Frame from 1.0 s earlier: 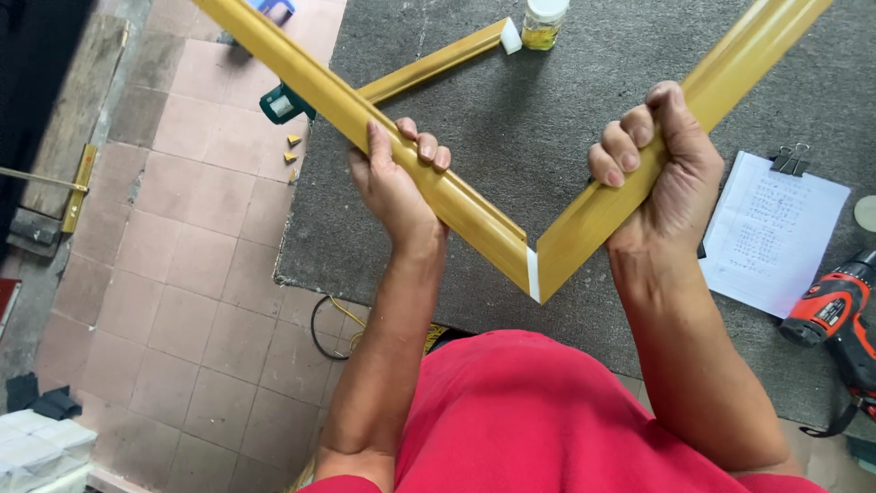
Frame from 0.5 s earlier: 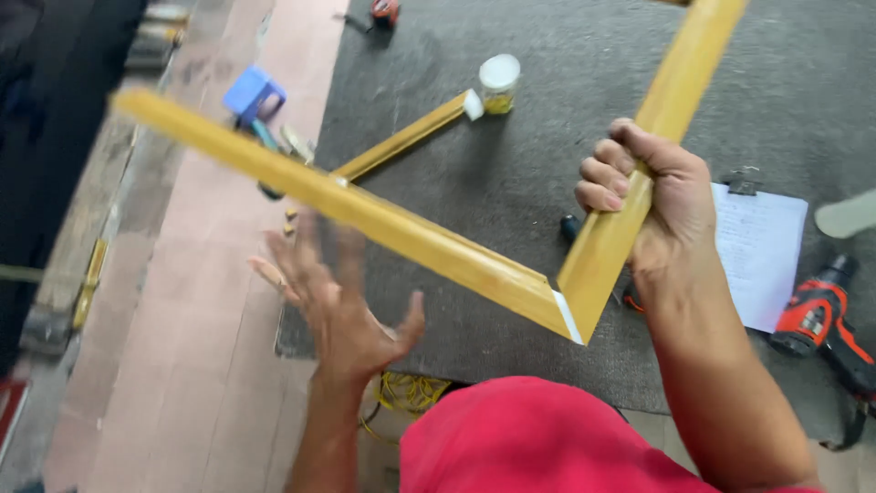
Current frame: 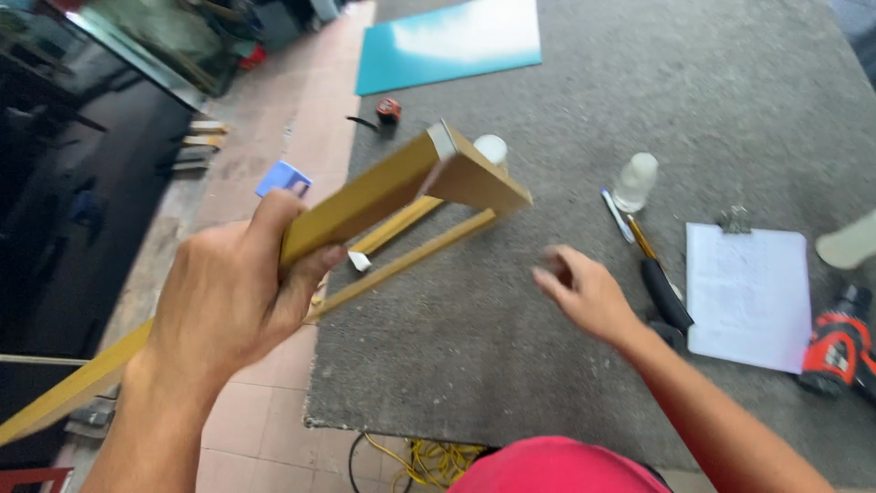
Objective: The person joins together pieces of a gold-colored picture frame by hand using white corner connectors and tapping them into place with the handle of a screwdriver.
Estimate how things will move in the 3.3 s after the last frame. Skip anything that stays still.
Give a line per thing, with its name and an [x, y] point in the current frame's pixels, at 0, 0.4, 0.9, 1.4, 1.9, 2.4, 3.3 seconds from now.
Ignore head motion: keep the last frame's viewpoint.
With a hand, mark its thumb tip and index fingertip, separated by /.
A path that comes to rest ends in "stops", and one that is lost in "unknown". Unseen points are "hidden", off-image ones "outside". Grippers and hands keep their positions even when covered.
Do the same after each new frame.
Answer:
three-sided gold picture frame: [472, 171] [458, 195] [466, 265] [461, 278] [456, 278] [485, 251] [343, 183]
blue-handled screwdriver: [586, 289] [600, 291] [636, 215] [551, 234] [579, 211] [534, 147] [590, 309]
left hand: [338, 259]/[304, 234] [364, 224]/[341, 217] [398, 283]/[378, 276] [391, 307]/[368, 299] [387, 305]/[363, 292] [438, 266]/[411, 256] [238, 203]/[230, 226]
right hand: [546, 274]/[546, 266] [606, 314]/[613, 305] [641, 230]/[613, 233] [540, 262]/[513, 281] [573, 227]/[546, 245] [558, 176]/[556, 126] [595, 327]/[601, 308]

